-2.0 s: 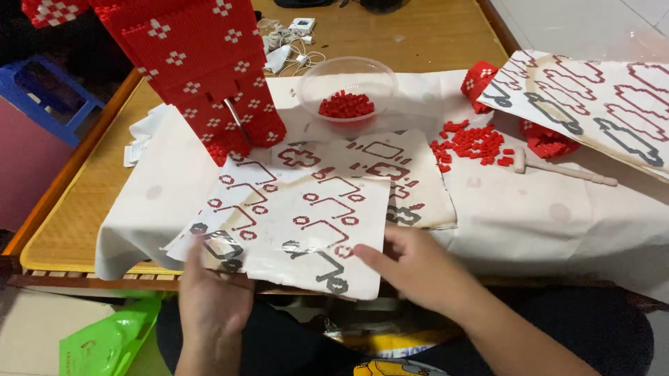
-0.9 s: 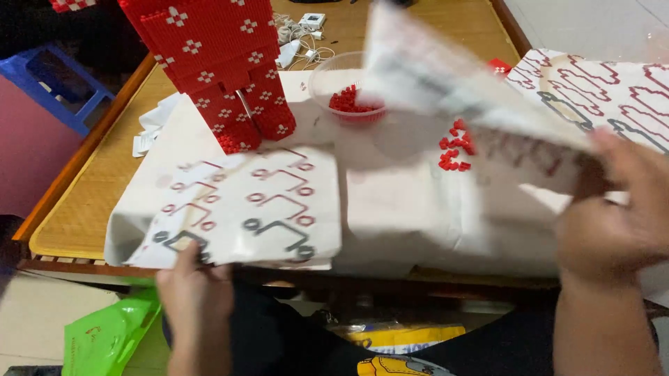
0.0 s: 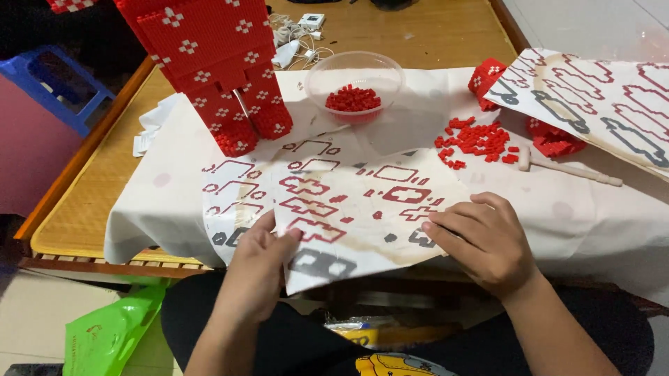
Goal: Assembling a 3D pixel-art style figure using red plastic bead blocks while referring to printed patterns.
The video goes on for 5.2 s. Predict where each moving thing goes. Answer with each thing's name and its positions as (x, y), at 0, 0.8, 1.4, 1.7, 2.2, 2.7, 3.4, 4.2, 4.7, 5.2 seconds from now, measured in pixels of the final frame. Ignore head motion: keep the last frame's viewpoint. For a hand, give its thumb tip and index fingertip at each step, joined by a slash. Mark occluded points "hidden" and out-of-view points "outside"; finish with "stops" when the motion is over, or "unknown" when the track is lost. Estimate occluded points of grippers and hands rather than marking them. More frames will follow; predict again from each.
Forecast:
folded pattern sheet with item 9205 cover: (366, 214) (396, 173) (409, 187) (405, 191) (422, 175) (370, 171) (383, 190) (390, 201) (403, 165) (390, 196)
left hand: (296, 230)/(273, 213) (306, 202)/(262, 148) (408, 272)/(376, 178) (358, 213)/(304, 154) (321, 205)/(343, 167) (205, 171)/(201, 162) (179, 192)/(189, 162) (139, 169)/(139, 176) (207, 144)/(208, 154) (199, 153)/(215, 163)
right hand: (441, 234)/(429, 229) (508, 204)/(518, 208) (494, 213)/(522, 225) (493, 219)/(512, 231) (514, 209)/(535, 220) (572, 213)/(586, 197) (610, 200)/(586, 193) (599, 241)/(574, 211) (582, 135)/(589, 135) (557, 148)/(566, 144)

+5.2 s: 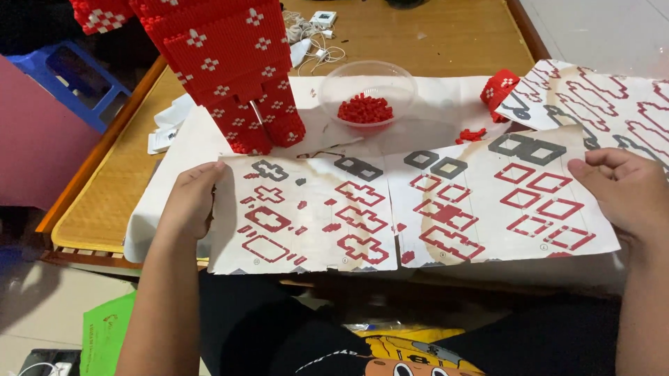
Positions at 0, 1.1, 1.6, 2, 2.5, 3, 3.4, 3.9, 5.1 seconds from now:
pattern sheet with bracket and ring diagrams: (319, 155) (319, 155) (319, 155) (319, 155) (370, 175) (431, 149) (401, 214) (423, 184) hidden
folded pattern sheet with item 9205 cover: (402, 207) (409, 199) (340, 186) (257, 202) (180, 246) (352, 217) (433, 234) (404, 153) (404, 153)
torn pattern sheet with oval diagrams: hidden hidden hidden hidden (316, 222) (332, 204) (344, 189) (388, 266) (391, 231)
left hand: (220, 163)/(235, 172) (228, 163)/(236, 158) (239, 186)/(273, 179) (188, 218)/(180, 189) (126, 255)/(111, 216) (282, 199)/(295, 185) (312, 193)/(325, 191) (309, 195)/(328, 191) (326, 208)/(333, 189)

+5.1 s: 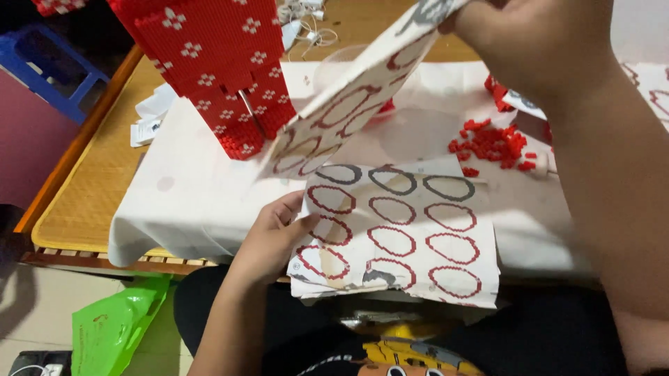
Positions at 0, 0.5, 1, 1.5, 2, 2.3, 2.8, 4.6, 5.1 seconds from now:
pattern sheet with bracket and ring diagrams: hidden hidden (407, 107) (384, 127) (389, 150) (403, 217) (400, 222) hidden hidden
stained fold-out pattern sheet with wavy outlines: (646, 92) (646, 92) (646, 92) (646, 92) (646, 92) (646, 92) (646, 92) (655, 78) (658, 79)
torn pattern sheet with oval diagrams: (395, 235) (394, 230) (395, 233) (398, 249) (397, 246) (418, 290) (391, 295) hidden hidden
left hand: (325, 212)/(331, 190) (322, 213)/(324, 187) (320, 213)/(326, 191) (319, 216)/(324, 203) (312, 221)/(328, 190) (298, 211)/(321, 188) (316, 213)/(321, 195) unknown

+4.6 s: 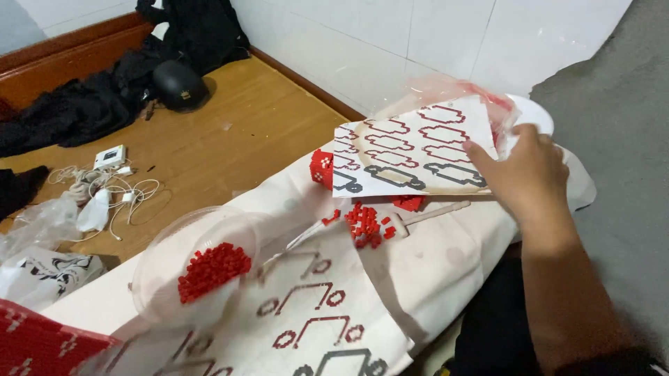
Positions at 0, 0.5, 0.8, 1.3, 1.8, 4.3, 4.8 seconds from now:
stained fold-out pattern sheet with wavy outlines: (416, 151) (417, 145) (457, 110) (445, 305) outside outside hidden
right hand: (466, 145)/(503, 139) (471, 137)/(489, 132) (553, 111)/(566, 117) (492, 178)/(488, 179) (537, 155)/(521, 123) unknown

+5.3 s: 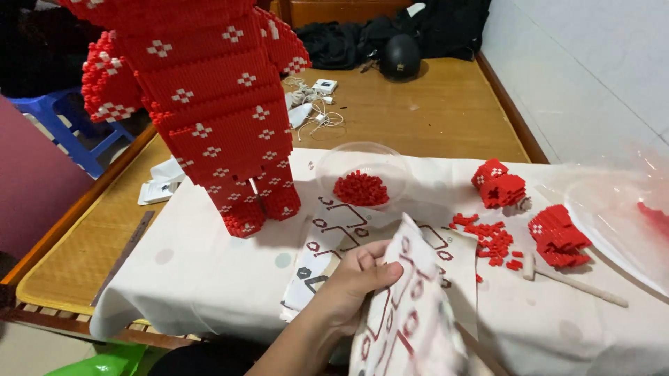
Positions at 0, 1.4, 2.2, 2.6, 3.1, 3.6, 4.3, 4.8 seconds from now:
stained fold-out pattern sheet with wavy outlines: (413, 308) (412, 244) (407, 262) (397, 267) (394, 261) (394, 257) (402, 256) (450, 290)
left hand: (399, 269)/(412, 250) (336, 243)/(334, 227) (378, 200)/(379, 192) (372, 195)/(378, 206) (372, 198)/(376, 206) (363, 203)/(371, 210) (365, 204)/(370, 205) (310, 241)/(306, 221)
right hand: (406, 291)/(384, 285) (465, 233)/(498, 147) (387, 207)/(381, 203) (391, 200)/(384, 208) (392, 216)/(387, 214) (395, 205)/(392, 219) (475, 239)/(475, 216) (517, 274)/(518, 264)

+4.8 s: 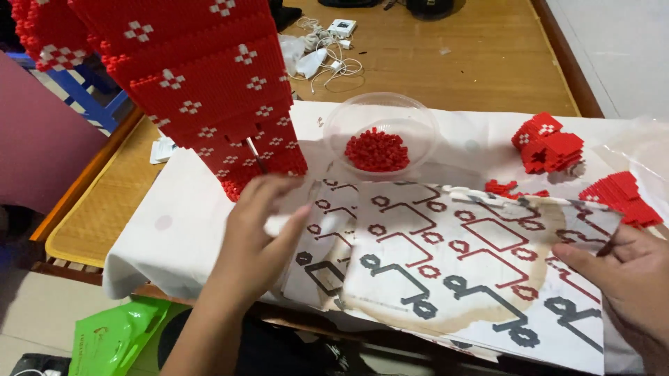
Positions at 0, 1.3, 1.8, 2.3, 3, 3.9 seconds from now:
pattern sheet with bracket and ring diagrams: (326, 240) (377, 265) (294, 273) (186, 230) (372, 265) (383, 196)
stained fold-out pattern sheet with wavy outlines: (476, 269) (557, 242) (545, 251) (490, 278) stops
left hand: (311, 208)/(307, 184) (348, 254)/(321, 219) (213, 257)/(223, 254) (72, 286)/(55, 273) (286, 235)/(276, 207) (281, 219)/(282, 191)
right hand: (556, 247)/(559, 235) (641, 251)/(634, 218) (623, 251)/(624, 235) (614, 234)/(644, 220) (463, 214)/(464, 199) (468, 222)/(467, 208)

